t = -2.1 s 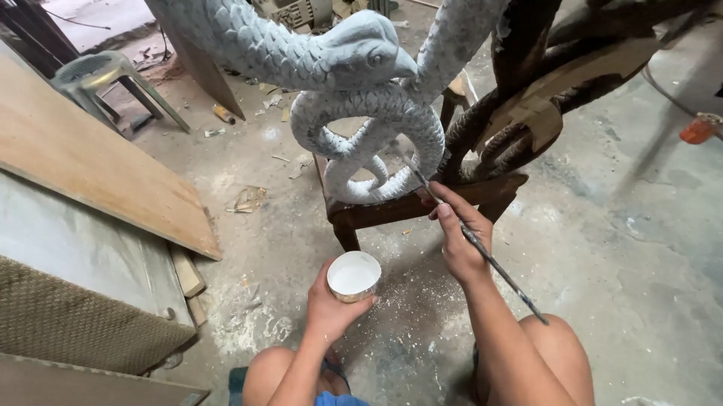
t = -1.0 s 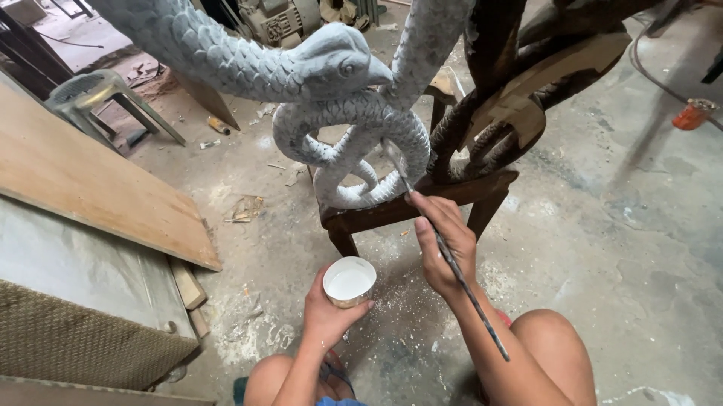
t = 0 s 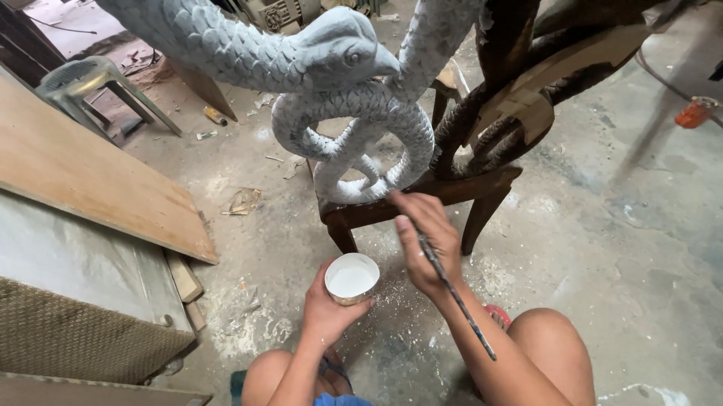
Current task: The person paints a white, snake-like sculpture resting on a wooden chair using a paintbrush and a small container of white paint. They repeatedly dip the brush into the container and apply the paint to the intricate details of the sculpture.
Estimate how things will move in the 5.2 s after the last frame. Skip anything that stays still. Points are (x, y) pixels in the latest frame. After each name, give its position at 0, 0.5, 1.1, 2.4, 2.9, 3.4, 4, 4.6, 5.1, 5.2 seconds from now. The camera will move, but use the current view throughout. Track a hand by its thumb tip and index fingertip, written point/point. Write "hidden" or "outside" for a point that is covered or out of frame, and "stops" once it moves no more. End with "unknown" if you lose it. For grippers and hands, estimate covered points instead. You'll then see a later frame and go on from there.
long thin paintbrush: (435, 262) (444, 257) (507, 232) (501, 225) (516, 232) (529, 214) (549, 179) (549, 171) (552, 187) (540, 190)
small cup of white paint: (352, 279) (351, 279) (354, 279) (359, 283) (357, 283) (356, 283) (354, 281) (357, 277) (365, 272) (366, 272)
left hand: (372, 301)/(341, 261) (371, 302)/(339, 262) (372, 303)/(340, 262) (373, 309)/(345, 266) (375, 306)/(345, 265) (372, 306)/(344, 266) (376, 305)/(345, 264) (379, 299)/(350, 261) (386, 294)/(358, 257) (387, 294)/(359, 258)
right hand: (399, 220)/(392, 195) (409, 214)/(404, 194) (416, 235)/(415, 236) (474, 207)/(465, 200) (481, 197)/(471, 188) (491, 184)/(478, 177) (486, 151)/(472, 145) (487, 146)/(471, 140) (490, 165)/(470, 161) (479, 165)/(465, 159)

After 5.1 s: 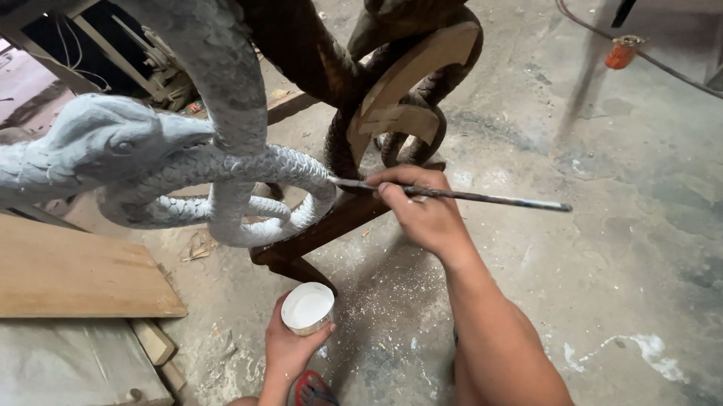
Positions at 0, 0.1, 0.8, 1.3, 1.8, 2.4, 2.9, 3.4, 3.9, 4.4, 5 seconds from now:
long thin paintbrush: (450, 194) (439, 200) (425, 212) (447, 185) (367, 236) (358, 235) (432, 184) (453, 122) (452, 97) (454, 96) (463, 110)
small cup of white paint: (307, 308) (309, 308) (307, 309) (307, 311) (330, 310) (317, 314) (302, 315) (292, 316) stops
left hand: (332, 327)/(300, 293) (333, 326)/(300, 293) (333, 326)/(299, 293) (332, 331)/(299, 296) (347, 330)/(314, 290) (337, 336)/(301, 297) (327, 336)/(285, 299) (320, 332)/(279, 299) stops
right hand: (383, 186)/(365, 183) (371, 188)/(358, 184) (359, 187)/(349, 182) (383, 175)/(370, 172) (321, 283)/(320, 284) (319, 285)/(318, 284) (381, 198)/(380, 201) (373, 114)/(363, 126) (357, 110)/(349, 121) (354, 110)/(344, 124) (368, 122)/(362, 141)

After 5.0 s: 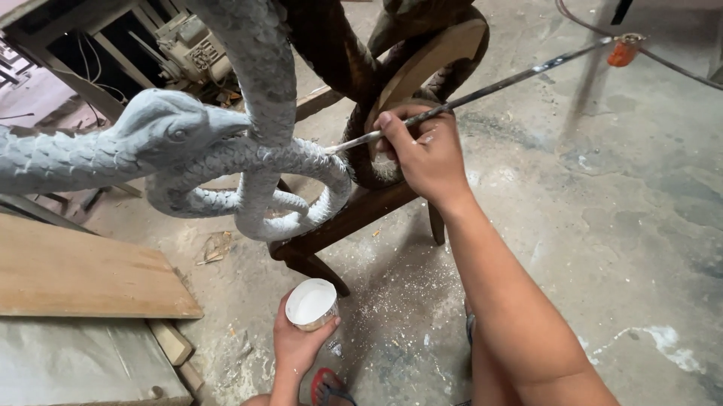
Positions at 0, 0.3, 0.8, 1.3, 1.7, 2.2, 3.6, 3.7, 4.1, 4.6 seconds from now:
long thin paintbrush: (468, 98) (460, 103) (470, 126) (468, 124) (465, 131) (370, 232) (481, 159) (479, 157) (470, 154) (476, 151)
small cup of white paint: (312, 304) (315, 303) (315, 303) (316, 306) (317, 304) (331, 302) (310, 308) stops
left hand: (337, 321)/(300, 291) (341, 318)/(304, 289) (341, 320)/(305, 289) (340, 322)/(307, 291) (341, 322)/(308, 290) (353, 322)/(317, 286) (340, 324)/(298, 293) (340, 323)/(298, 292) (335, 322)/(298, 296) (333, 325)/(298, 298)
right hand: (381, 112)/(376, 131) (375, 111)/(366, 122) (387, 134)/(379, 143) (383, 126)/(376, 140) (378, 137)/(371, 144) (329, 272)/(328, 273) (410, 151)/(402, 156) (401, 150)/(392, 155) stops

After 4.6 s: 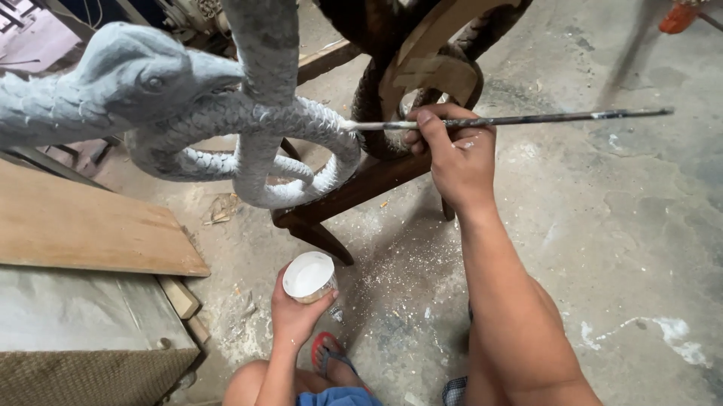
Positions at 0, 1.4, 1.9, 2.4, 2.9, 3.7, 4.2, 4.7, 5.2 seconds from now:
long thin paintbrush: (505, 120) (447, 204) (430, 227) (412, 238) (412, 238) (436, 217) (431, 234) (420, 237) (445, 242)
small cup of white paint: (308, 277) (316, 275) (321, 273) (326, 275) (321, 278) (321, 279) (320, 281) (324, 279) (334, 281)
left hand: (335, 294)/(300, 265) (339, 292)/(307, 261) (342, 293)/(307, 259) (346, 299)/(313, 259) (341, 301)/(307, 261) (342, 300)/(309, 261) (340, 303)/(307, 264) (344, 302)/(311, 263) (349, 306)/(319, 262)
right hand: (423, 110)/(409, 117) (375, 169)/(366, 158) (378, 185)/(367, 177) (365, 192)/(357, 181) (369, 188)/(365, 175) (379, 171)/(366, 162) (381, 195)/(373, 188) (381, 200)/(373, 191) (366, 271)/(365, 269)

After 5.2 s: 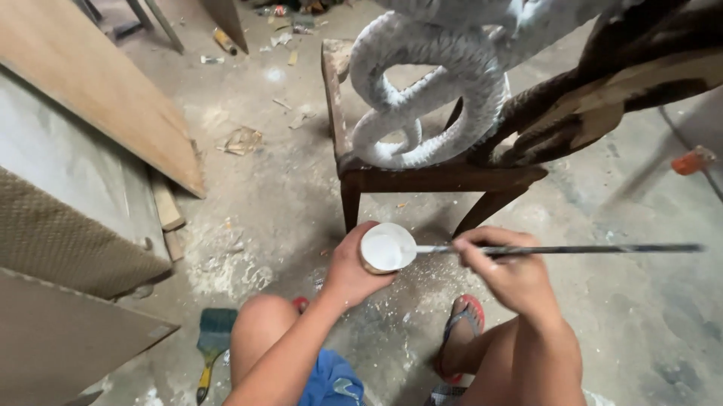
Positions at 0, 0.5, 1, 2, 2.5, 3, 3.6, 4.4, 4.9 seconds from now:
long thin paintbrush: (554, 249) (513, 232) (509, 215) (502, 215) (507, 222) (513, 216) (513, 214) (504, 220) (489, 219)
small cup of white paint: (387, 248) (385, 249) (370, 241) (369, 242) stops
left hand: (395, 276)/(378, 226) (394, 277)/(377, 228) (390, 269)/(357, 221) (389, 268)/(361, 223) (386, 270)/(360, 225) stops
right hand: (456, 248)/(453, 245) (442, 235)/(438, 245) (504, 204)/(494, 198) (498, 200)/(488, 185) (495, 199)/(486, 186) (507, 196)/(496, 182) (508, 194)/(496, 181) (492, 196)/(483, 186) (484, 201)/(474, 190)

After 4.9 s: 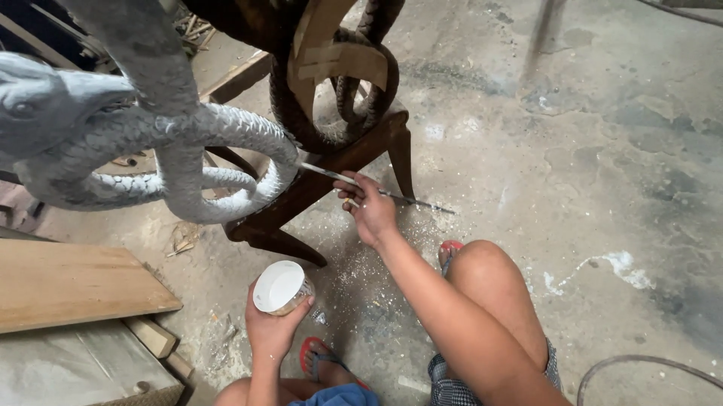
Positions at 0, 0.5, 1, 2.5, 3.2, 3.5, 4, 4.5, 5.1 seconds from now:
long thin paintbrush: (376, 189) (371, 212) (371, 214) (396, 212) (365, 216) (374, 198) (364, 227) (362, 227) (352, 234)
small cup of white paint: (282, 288) (283, 288) (281, 288) (298, 285) (295, 284) (287, 284) stops
right hand: (360, 177)/(346, 174) (334, 192)/(325, 183) (343, 193)/(336, 183) (322, 239)/(324, 238) (319, 253)/(320, 253) (342, 216)/(346, 221) (333, 206)/(319, 197) (335, 206)/(321, 197) (327, 216)/(315, 206)

